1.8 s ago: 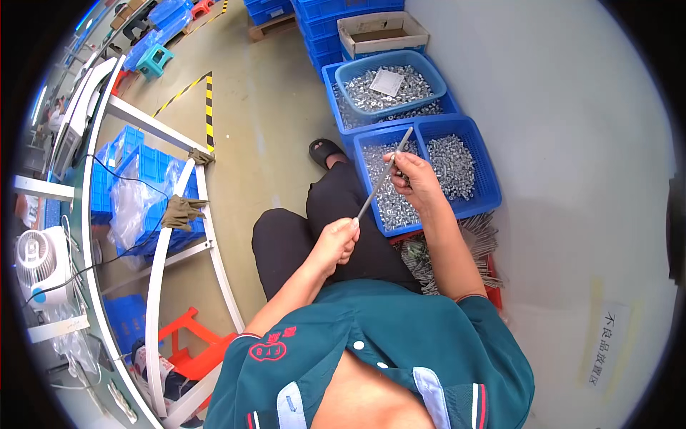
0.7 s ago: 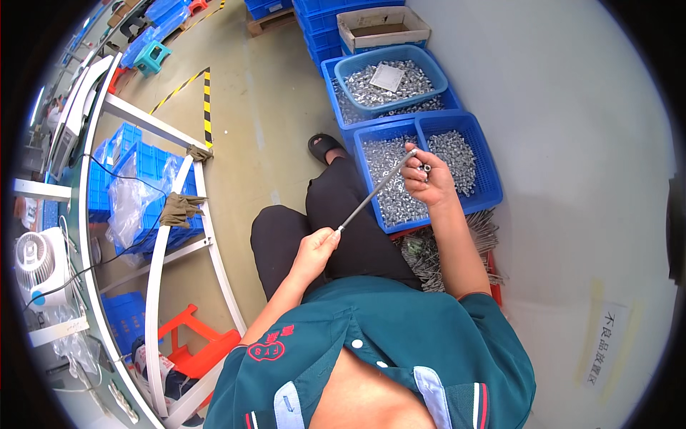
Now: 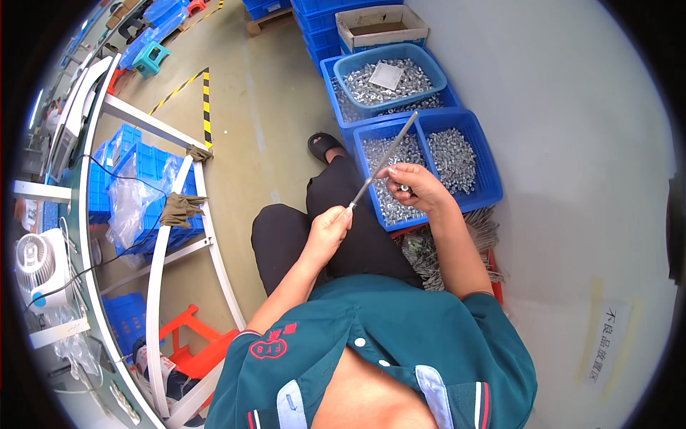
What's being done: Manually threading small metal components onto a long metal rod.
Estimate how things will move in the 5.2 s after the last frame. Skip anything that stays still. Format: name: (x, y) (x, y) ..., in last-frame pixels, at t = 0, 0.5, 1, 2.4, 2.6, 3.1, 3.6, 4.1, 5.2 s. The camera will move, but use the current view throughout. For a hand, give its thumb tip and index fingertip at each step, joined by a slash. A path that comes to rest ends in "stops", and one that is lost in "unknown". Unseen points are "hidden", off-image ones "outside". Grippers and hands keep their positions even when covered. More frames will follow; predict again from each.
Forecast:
long metal rod: (382, 164) (369, 182) (373, 195) (364, 187) (370, 191) (375, 192) (379, 170) (374, 178) (377, 193)
handful of small metal nuts: (405, 188) (415, 178) (418, 168) (415, 175) (422, 172) (419, 168) (408, 189) (409, 183) (423, 166)
left hand: (349, 212)/(346, 230) (336, 226)/(333, 242) (338, 233)/(335, 246) (333, 229)/(328, 243) (335, 231)/(331, 244) (340, 232)/(336, 245) (346, 215)/(343, 232) (342, 222)/(338, 239) (338, 232)/(334, 241)
right hand: (392, 170)/(382, 177) (412, 156)/(403, 159) (420, 144)/(411, 152) (409, 155)/(398, 153) (417, 153)/(408, 152) (421, 143)/(407, 143) (395, 170)/(387, 174) (406, 168)/(398, 168) (425, 141)/(416, 149)

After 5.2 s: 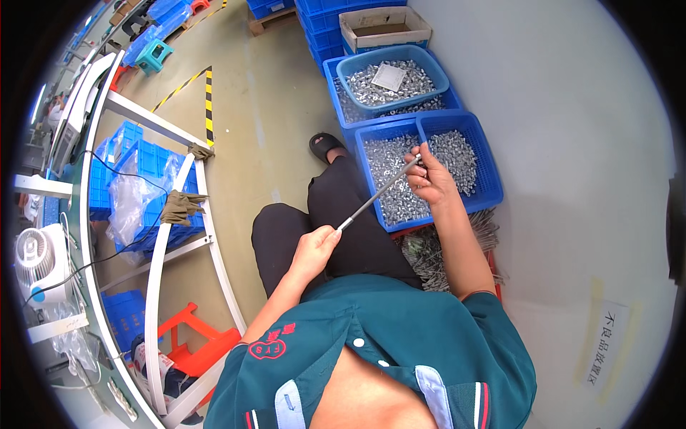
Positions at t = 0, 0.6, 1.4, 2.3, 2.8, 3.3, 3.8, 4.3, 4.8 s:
long metal rod: (377, 195) (377, 203) (375, 186) (373, 194) (379, 173) (377, 198) (379, 182) (373, 191) (373, 196)
handful of small metal nuts: (423, 168) (432, 172) (418, 174) (429, 171) (412, 180) (427, 173) (409, 191) (423, 174) (427, 172)
left hand: (338, 233)/(334, 242) (340, 235)/(333, 245) (342, 226)/(337, 242) (335, 233)/(331, 246) (345, 215)/(340, 232) (338, 235)/(333, 248) (346, 223)/(341, 238) (337, 231)/(333, 245) (337, 234)/(332, 245)
right hand: (426, 144)/(417, 152) (424, 152)/(424, 162) (415, 159)/(406, 160) (418, 152)/(409, 149) (409, 165)/(393, 164) (429, 152)/(422, 154) (389, 179)/(384, 175) (422, 154)/(414, 157) (415, 149)/(409, 153)

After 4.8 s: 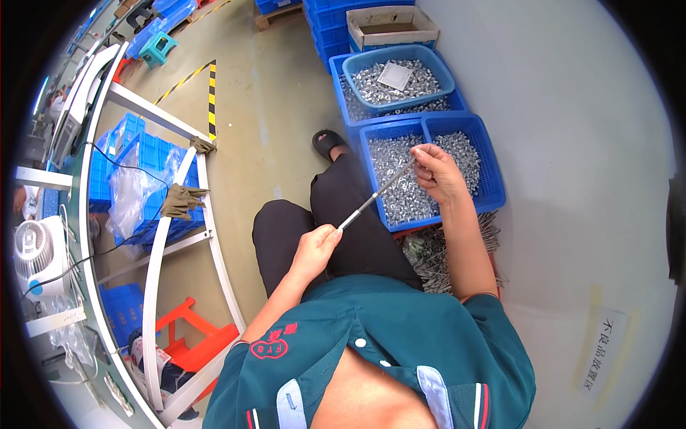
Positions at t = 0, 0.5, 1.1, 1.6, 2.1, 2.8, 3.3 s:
long metal rod: (376, 195) (384, 171) (378, 176) (373, 181) (377, 194) (383, 182) (378, 174)
handful of small metal nuts: (431, 173) (421, 180) (413, 186) (419, 183) (427, 171) (415, 181) (420, 185)
left hand: (339, 232)/(334, 243) (351, 212)/(346, 229) unknown
right hand: (419, 149)/(414, 152) (385, 169)/(377, 168) (414, 173)/(405, 174) (419, 166)/(409, 168) (425, 150)/(415, 153) (402, 157)/(401, 164) (415, 167)/(405, 164)

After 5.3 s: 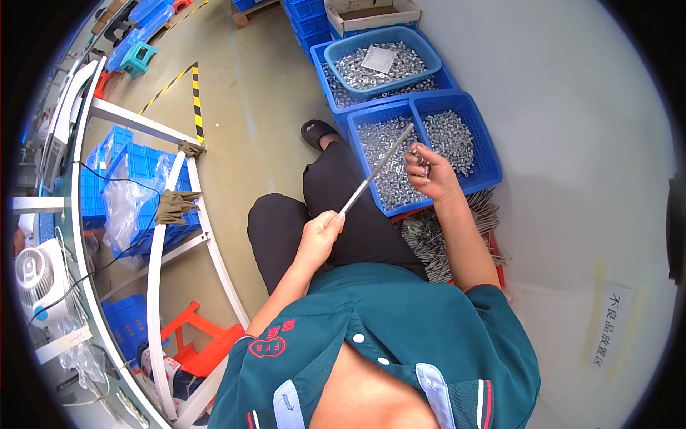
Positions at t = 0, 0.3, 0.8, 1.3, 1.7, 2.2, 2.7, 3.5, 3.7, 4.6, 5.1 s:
long metal rod: (375, 173) (380, 177) (390, 181) (390, 179) (376, 180) (378, 185) (382, 164) (381, 168) (382, 166) (382, 166) (377, 161)
handful of small metal nuts: (422, 164) (437, 178) (501, 276) (501, 282) (455, 198) (430, 160) (407, 172) (428, 139) (428, 137) (425, 143) (417, 153)
left hand: (341, 216)/(337, 233) (345, 217)/(341, 234) (349, 216)/(342, 232) (350, 218)/(343, 234) (340, 222)/(335, 238) (342, 222)/(338, 237) (347, 205)/(343, 221) stops
right hand: (421, 147)/(415, 148) (432, 161)/(425, 160) (493, 259)/(489, 259) (502, 267)/(494, 266) (456, 183)/(447, 179) (427, 139)/(422, 142) (390, 161)/(386, 159) (428, 118)/(421, 116) (428, 115)/(422, 113) (427, 116)/(412, 123) (396, 132)/(396, 136)

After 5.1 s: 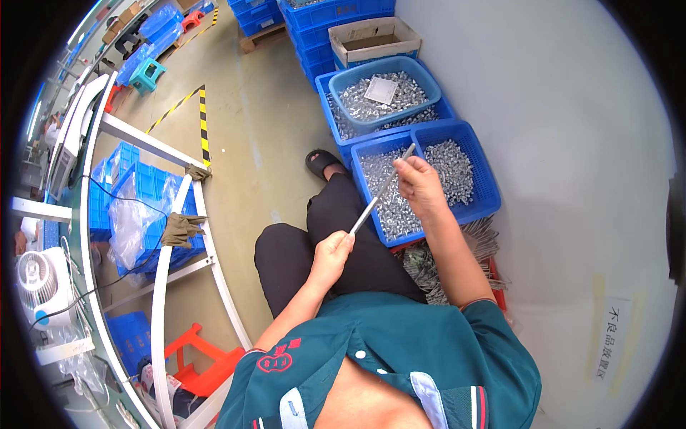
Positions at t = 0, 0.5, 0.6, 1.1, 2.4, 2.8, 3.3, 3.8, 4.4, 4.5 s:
handful of small metal nuts: (419, 185) (413, 194) (418, 191) (431, 173) (421, 188) (430, 174) (442, 172) (433, 181) (425, 190) (430, 184)
right hand: (398, 165)/(398, 169) (410, 174)/(394, 173) (414, 175)/(399, 171) (435, 150)/(425, 157) (418, 172)/(410, 169) (430, 153)/(421, 154) (422, 152)/(428, 162) (389, 180)/(389, 185) (424, 173)/(415, 173) (430, 165)/(422, 166)

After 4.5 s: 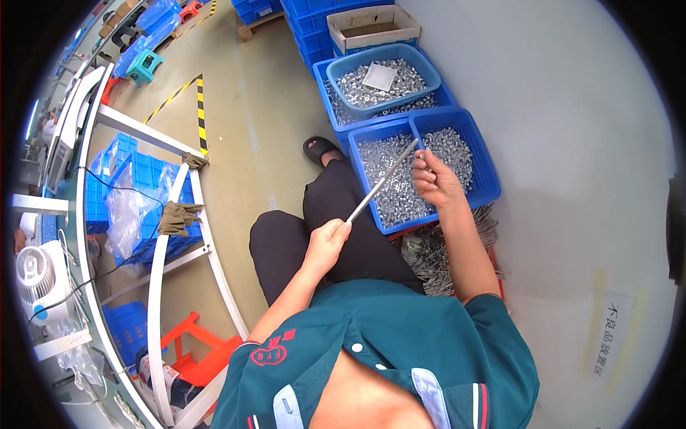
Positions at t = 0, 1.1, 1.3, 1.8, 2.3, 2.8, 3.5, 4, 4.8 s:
handful of small metal nuts: (428, 171) (436, 160) (431, 159) (431, 158) (406, 190) (406, 182) (424, 161) (429, 161) (425, 173)
right hand: (428, 152)/(420, 153) (421, 141)/(422, 147) (427, 139)/(416, 139) (419, 138)/(415, 141) (391, 171)/(379, 169) (407, 174)/(400, 169) (428, 139)/(421, 138) (422, 139)/(416, 138) (424, 153)/(417, 156)

